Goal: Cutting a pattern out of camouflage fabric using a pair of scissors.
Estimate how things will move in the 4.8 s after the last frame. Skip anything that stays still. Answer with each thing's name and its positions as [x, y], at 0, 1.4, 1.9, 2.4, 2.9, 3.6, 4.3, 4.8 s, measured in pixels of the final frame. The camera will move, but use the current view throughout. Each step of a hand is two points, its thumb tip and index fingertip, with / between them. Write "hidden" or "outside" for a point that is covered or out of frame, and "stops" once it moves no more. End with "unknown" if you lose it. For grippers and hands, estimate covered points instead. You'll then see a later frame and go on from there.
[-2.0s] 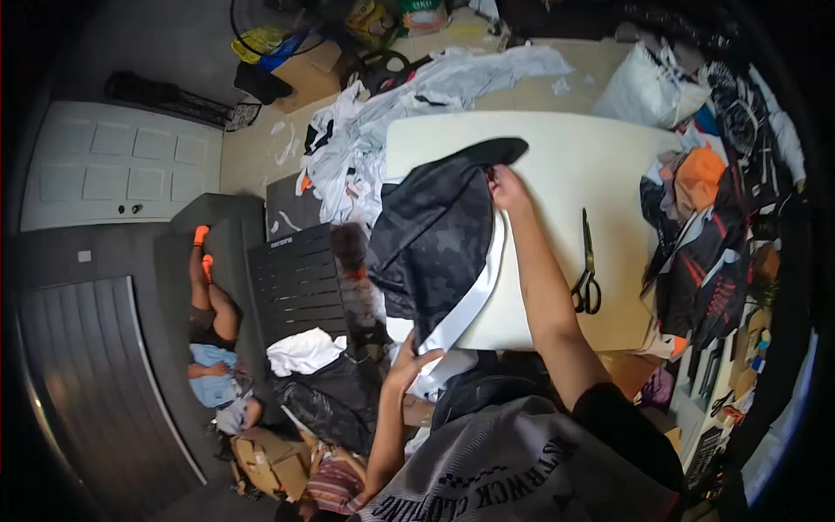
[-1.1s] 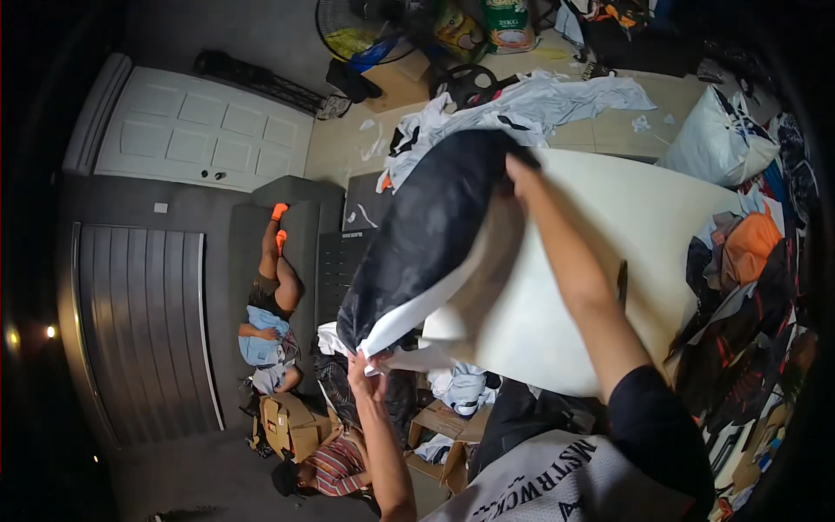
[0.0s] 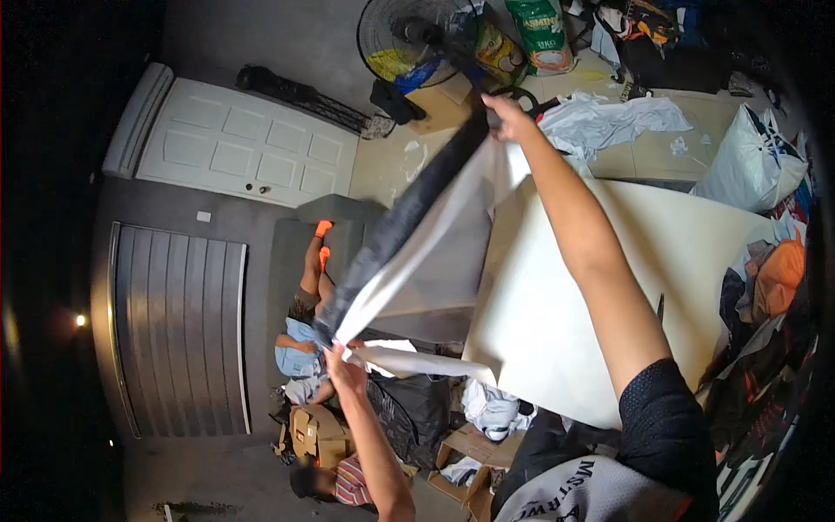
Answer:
black camouflage fabric with white border: [411, 228] [494, 235] [506, 219] [526, 234] [541, 268] [535, 264] [543, 256] [543, 256]
large black tailor's scissors: [660, 313] [660, 313] [660, 313] [660, 313] [660, 313] [660, 313] [660, 313] [638, 376]
left hand: [331, 350]/[329, 341] [384, 289]/[361, 274] [426, 267]/[408, 245] [485, 362]/[478, 339] [550, 383]/[553, 369] [523, 361]/[542, 354] [538, 355]/[554, 350] [538, 348]/[555, 351]
right hand: [471, 104]/[471, 110] [513, 150]/[514, 145] [574, 146]/[571, 145] [608, 153]/[604, 154] [584, 308]/[584, 291] [570, 360]/[573, 345] [645, 383]/[660, 378] [628, 364]/[632, 368]

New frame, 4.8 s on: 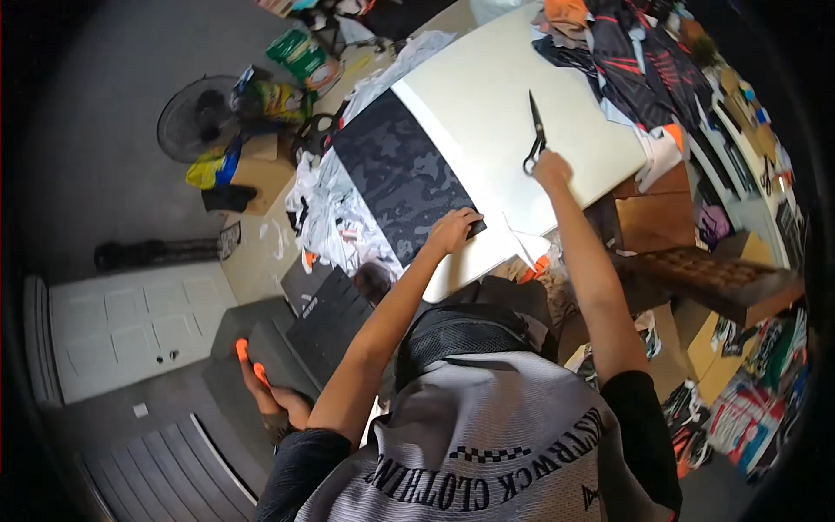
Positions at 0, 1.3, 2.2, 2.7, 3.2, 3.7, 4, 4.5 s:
large black tailor's scissors: [539, 134] [507, 272] [498, 255] stops
left hand: [466, 232]/[480, 220] [472, 227]/[489, 211] stops
right hand: [540, 170]/[546, 172] [518, 309]/[526, 313] [506, 283]/[529, 291] stops

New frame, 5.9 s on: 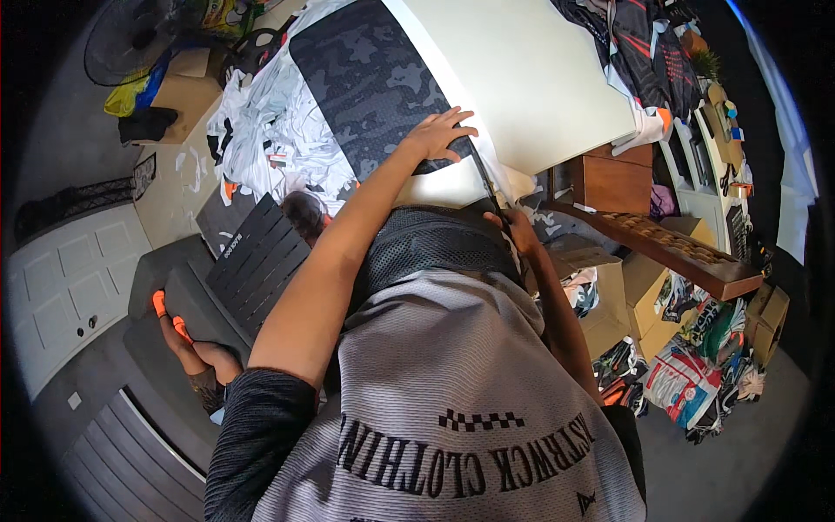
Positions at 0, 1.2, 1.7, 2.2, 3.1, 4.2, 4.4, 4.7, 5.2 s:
right hand: [487, 214]/[505, 231] [488, 219]/[509, 233] [487, 213]/[496, 224] [485, 201]/[496, 214] [484, 204]/[494, 217] stops

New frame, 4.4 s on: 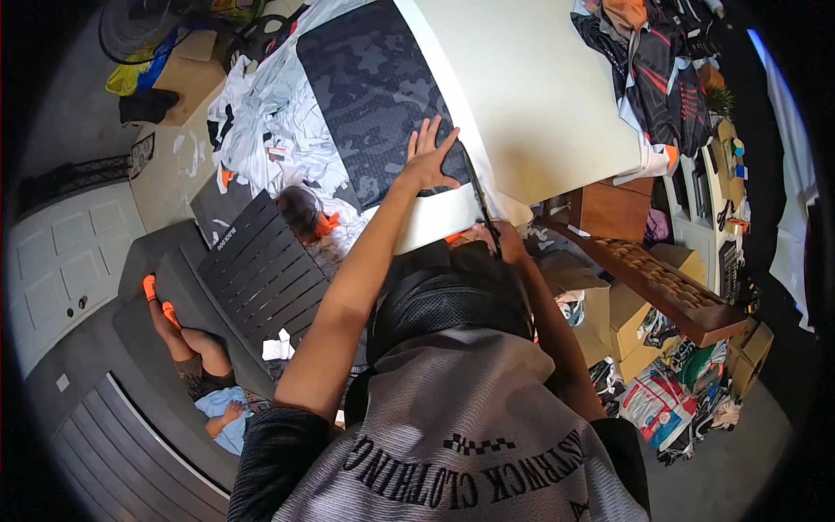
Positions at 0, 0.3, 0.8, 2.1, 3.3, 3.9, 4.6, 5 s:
black camouflage fabric with white border: [380, 100] [380, 100] [380, 102] [378, 102] [377, 97] [377, 100] [382, 102] [395, 123]
large black tailor's scissors: [484, 209] [484, 208] [481, 203] [480, 197] [496, 187] [483, 119] [485, 131] [517, 158]
left hand: [453, 189]/[456, 130] [452, 188]/[455, 130] [455, 171]/[456, 123] [451, 165]/[459, 118] [448, 143]/[452, 115] [423, 170]/[428, 143] [399, 206]/[394, 204] [419, 236]/[420, 236]
right hand: [478, 229]/[486, 245] [477, 229]/[487, 246] [478, 229]/[489, 246] [474, 215]/[486, 234] [480, 215]/[489, 234] [475, 163]/[493, 161] [493, 165]/[502, 164] [521, 200]/[527, 198]

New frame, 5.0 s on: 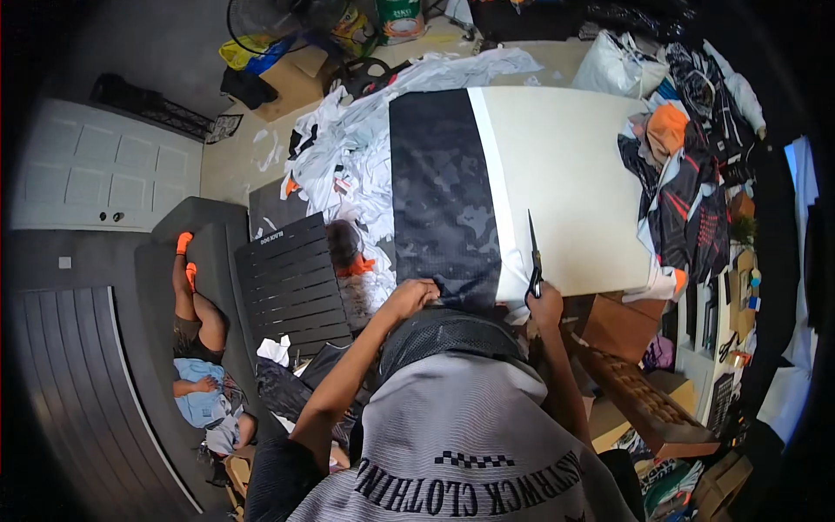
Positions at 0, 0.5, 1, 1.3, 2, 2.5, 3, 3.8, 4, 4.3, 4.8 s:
large black tailor's scissors: [535, 257] [532, 256] [536, 272] [545, 271] [547, 246] [547, 246] [547, 246] [547, 246] [547, 246] [551, 249] [520, 307]
left hand: [434, 297]/[434, 297] [439, 308]/[437, 290] [453, 285]/[454, 268] [459, 279]/[461, 263] [463, 282]/[461, 268] [508, 282]/[480, 270] [513, 284]/[490, 267] [487, 284]/[481, 268] [486, 293]/[488, 276] [489, 293]/[498, 276] [491, 302]/[504, 285]
right hand: [530, 295]/[536, 295] [526, 290]/[535, 290] [517, 303]/[532, 311] [524, 295]/[533, 308] [526, 212]/[543, 220] [455, 101]/[457, 100] [483, 92]/[484, 91] [543, 280]/[542, 274] [539, 275]/[544, 267] [537, 273]/[548, 272] [518, 324]/[509, 334]

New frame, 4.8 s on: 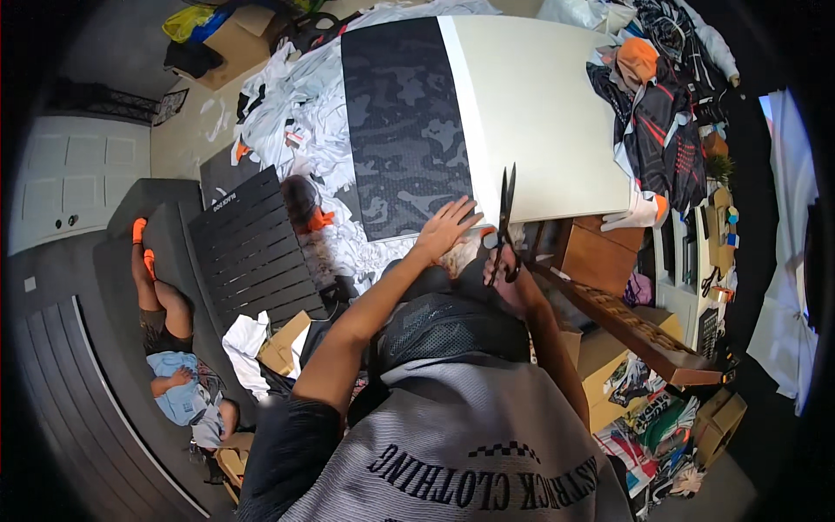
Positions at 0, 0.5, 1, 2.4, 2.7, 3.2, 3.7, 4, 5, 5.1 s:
large black tailor's scissors: [505, 224] [490, 233] [485, 228] [479, 216] [479, 216] [479, 216] [478, 215] [477, 213] stops
left hand: [467, 232]/[479, 211] [467, 235]/[476, 215] [471, 240]/[492, 217] [471, 242]/[495, 221] stops
right hand: [502, 249]/[493, 261] [484, 265]/[482, 285] [481, 260]/[484, 279] [472, 246]/[482, 264] [472, 244]/[482, 262] [471, 240]/[478, 259] [470, 238]/[475, 255] stops

